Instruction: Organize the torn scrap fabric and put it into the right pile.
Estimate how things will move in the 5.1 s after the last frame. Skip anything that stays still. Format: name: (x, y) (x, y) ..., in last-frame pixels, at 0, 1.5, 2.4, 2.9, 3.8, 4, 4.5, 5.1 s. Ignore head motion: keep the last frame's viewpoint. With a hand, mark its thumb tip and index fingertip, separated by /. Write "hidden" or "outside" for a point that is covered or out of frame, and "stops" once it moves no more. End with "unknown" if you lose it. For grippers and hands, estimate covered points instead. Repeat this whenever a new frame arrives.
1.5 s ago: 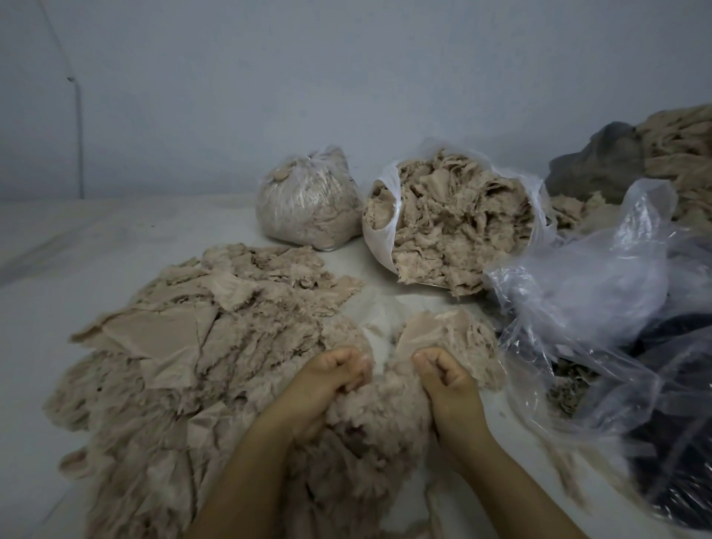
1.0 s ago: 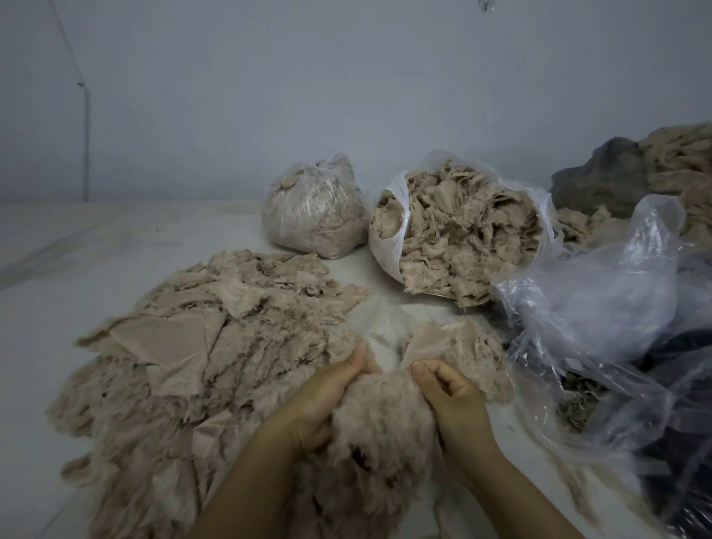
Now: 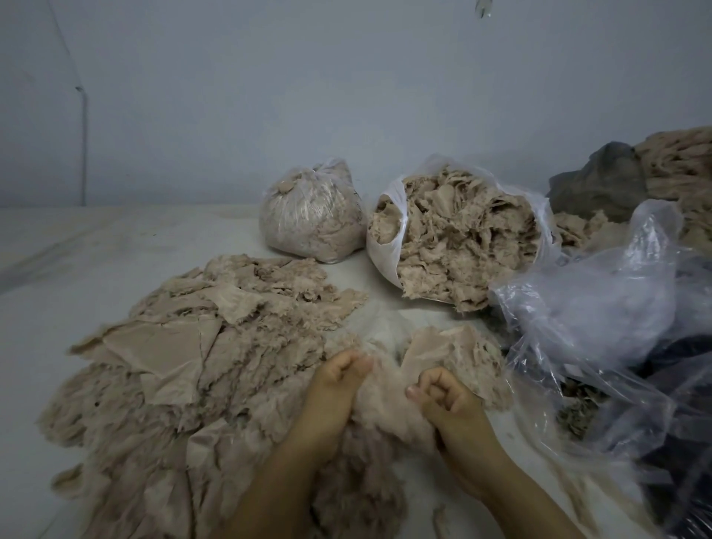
beige fabric scrap: (388, 398) (392, 362) (385, 379) (374, 395) (392, 417) (405, 415) (395, 409) (436, 400)
left hand: (377, 356)/(384, 373) (357, 331)/(386, 374) (353, 366)/(365, 359) (358, 357)/(372, 364) (405, 444)/(397, 376) (394, 423)/(386, 412) (385, 434)/(381, 420) (385, 425)/(383, 425)
right hand: (406, 389)/(415, 396) (392, 344)/(382, 332) (414, 356)/(406, 353) (399, 377)/(399, 352) (404, 403)/(407, 415) (417, 375)/(408, 397) (413, 377)/(392, 393) (431, 355)/(420, 362)

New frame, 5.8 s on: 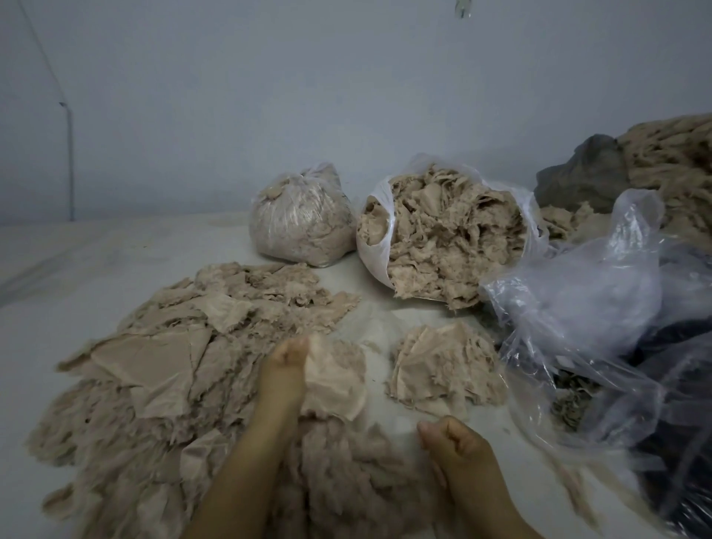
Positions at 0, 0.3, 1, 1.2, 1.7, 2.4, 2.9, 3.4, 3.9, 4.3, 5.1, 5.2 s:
beige fabric scrap: (332, 380) (373, 378) (364, 358) (349, 348) (431, 352) (447, 352) stops
beige fabric scrap: hidden hidden hidden hidden hidden hidden (382, 430) (404, 422) (408, 430) (373, 392) (364, 362) (381, 373)
left hand: (303, 337)/(317, 338) (354, 334)/(372, 337) (318, 319)/(332, 334) (342, 307)/(347, 327) (380, 317)/(384, 320) (359, 398)/(364, 385) (383, 381)/(378, 351) (373, 359)/(382, 379) (410, 383)/(404, 366) (366, 336)/(378, 349) (327, 318)/(345, 326) (349, 327)/(369, 339)
right hand: (412, 421)/(426, 456) (384, 366)/(369, 368) (396, 411)/(404, 398) (397, 405)/(399, 405) (456, 336)/(466, 338) (364, 432)/(400, 458) (391, 374)/(380, 376) (417, 372)/(400, 379) (407, 374)/(388, 387) (392, 392)/(362, 416) (368, 413)/(362, 411) (394, 367)/(362, 377)

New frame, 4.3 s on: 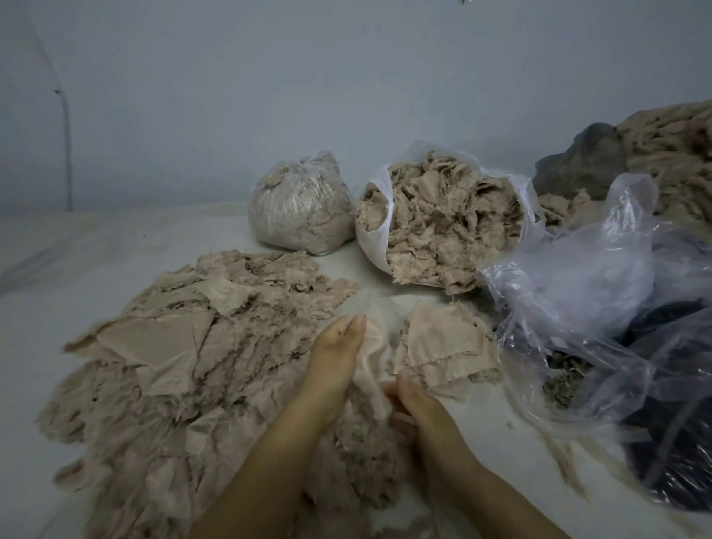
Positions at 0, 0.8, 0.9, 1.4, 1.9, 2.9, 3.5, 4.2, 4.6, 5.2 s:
beige fabric scrap: (372, 367) (363, 340) (379, 349) (429, 333) (445, 335) (445, 335) (445, 335) (445, 335) hidden hidden
beige fabric scrap: hidden hidden hidden (357, 418) (367, 400) (356, 406) (391, 393) (365, 383) (397, 351) (446, 337)
left hand: (365, 317)/(377, 330) (327, 301)/(344, 308) (348, 309)/(368, 321) (355, 370)/(364, 376) (354, 384)/(350, 397) (365, 352)/(372, 369) (350, 361)/(339, 394) (362, 335)/(377, 352) (352, 331)/(345, 361) (338, 370)/(319, 357)
right hand: (389, 370)/(361, 393) (367, 390)/(361, 389) (392, 346)/(361, 356) (444, 316)/(448, 329) (379, 371)/(387, 384) (375, 373)/(375, 377) (433, 337)/(430, 368) (438, 351)/(420, 378) (425, 307)/(422, 325) (370, 403)/(370, 417)

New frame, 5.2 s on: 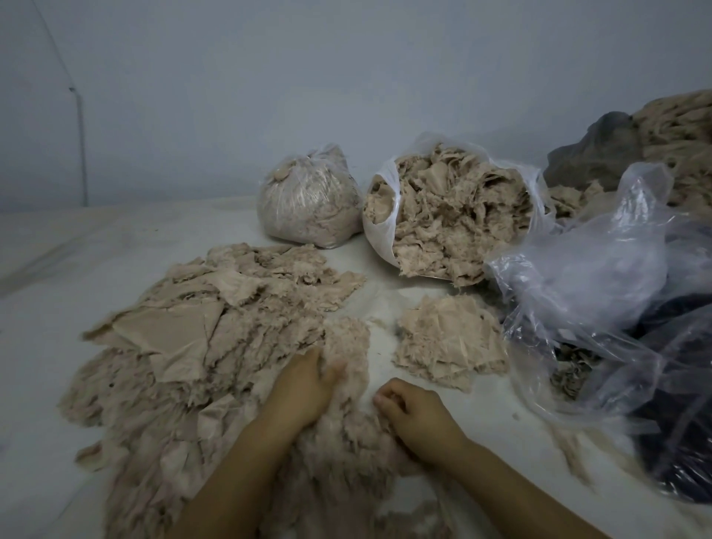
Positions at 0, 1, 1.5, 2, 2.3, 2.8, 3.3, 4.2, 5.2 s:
beige fabric scrap: hidden (353, 382) (387, 376) (364, 357) (377, 369) (384, 367) (444, 334) stops
beige fabric scrap: hidden hidden hidden hidden hidden hidden hidden (364, 398) (371, 416)
left hand: (344, 360)/(325, 348) (311, 332)/(304, 336) (339, 338)/(353, 356) (358, 348)/(362, 338) (357, 339)/(376, 345) (353, 322)/(358, 343) (344, 378)/(336, 375) (364, 369)/(374, 382) (347, 366)/(366, 374)
right hand: (376, 393)/(375, 407) (389, 379)/(392, 377) (417, 342)/(425, 331) (413, 340)/(400, 329) (396, 353)/(394, 361) (406, 331)/(411, 362) (349, 396)/(361, 407) (365, 386)/(370, 359) (379, 398)/(379, 386)

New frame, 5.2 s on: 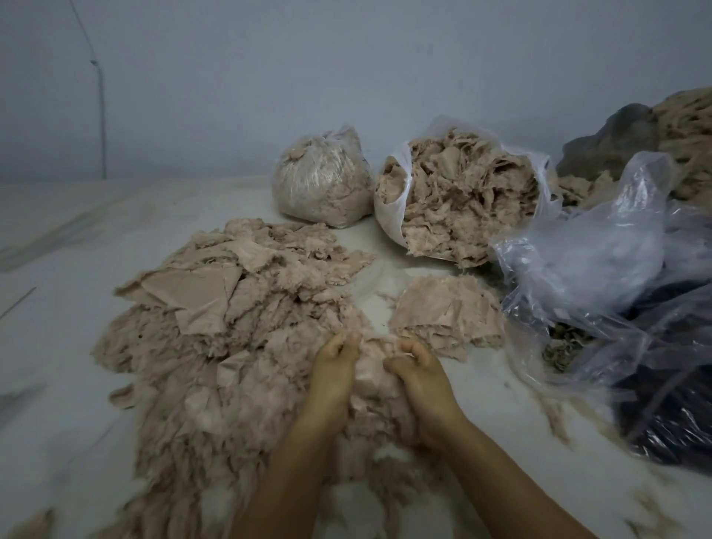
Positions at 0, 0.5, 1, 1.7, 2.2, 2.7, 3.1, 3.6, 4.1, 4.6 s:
beige fabric scrap: (374, 372) (373, 393) (384, 377) (354, 390) (387, 368) (392, 360) (425, 307) (444, 309) stops
beige fabric scrap: hidden hidden hidden hidden hidden hidden hidden (368, 374) (345, 369) (351, 364)
left hand: (355, 330)/(372, 338) (357, 335)/(371, 351) (366, 332)/(376, 350) (354, 324)/(354, 337) (371, 331)/(373, 343) (373, 373)/(369, 379) (332, 322)/(328, 352) (368, 348)/(361, 353) (345, 327)/(354, 341) (348, 342)/(348, 328)
right hand: (382, 359)/(383, 349) (380, 353)/(373, 369) (386, 343)/(380, 339) (349, 354)/(353, 367) (399, 312)/(390, 332) (433, 302)/(421, 320) (427, 277)/(429, 283) (361, 333)/(368, 334) (349, 352)/(354, 351) (347, 354)/(355, 350)

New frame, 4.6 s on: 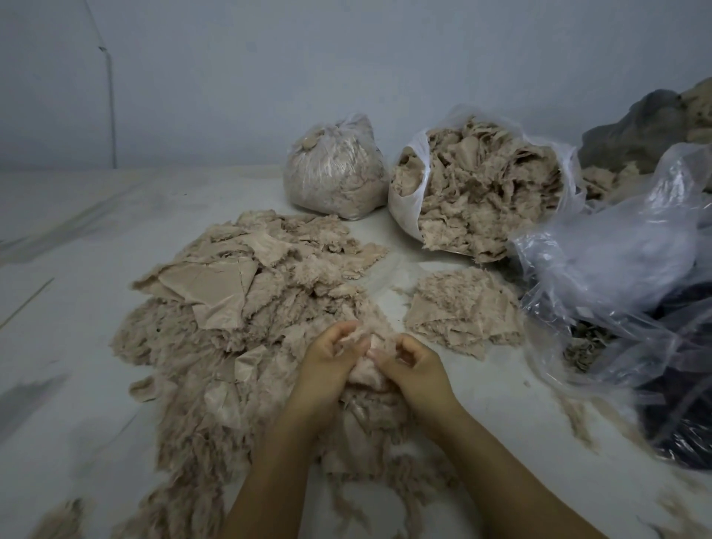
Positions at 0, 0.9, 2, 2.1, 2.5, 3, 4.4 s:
beige fabric scrap: (369, 361) (359, 347) (348, 342) (344, 341) (354, 322) (348, 318) (464, 301)
left hand: (367, 339)/(366, 325) (334, 315)/(340, 315) (330, 313)/(338, 306) (320, 311)/(330, 305) (333, 293)/(341, 288) (329, 295)/(338, 286) (341, 318)/(348, 329)
right hand: (366, 351)/(373, 347) (405, 345)/(406, 342) (381, 352)/(384, 369) (382, 354)/(389, 371) (350, 367)/(354, 357) (383, 341)/(372, 347) (383, 334)/(384, 331)

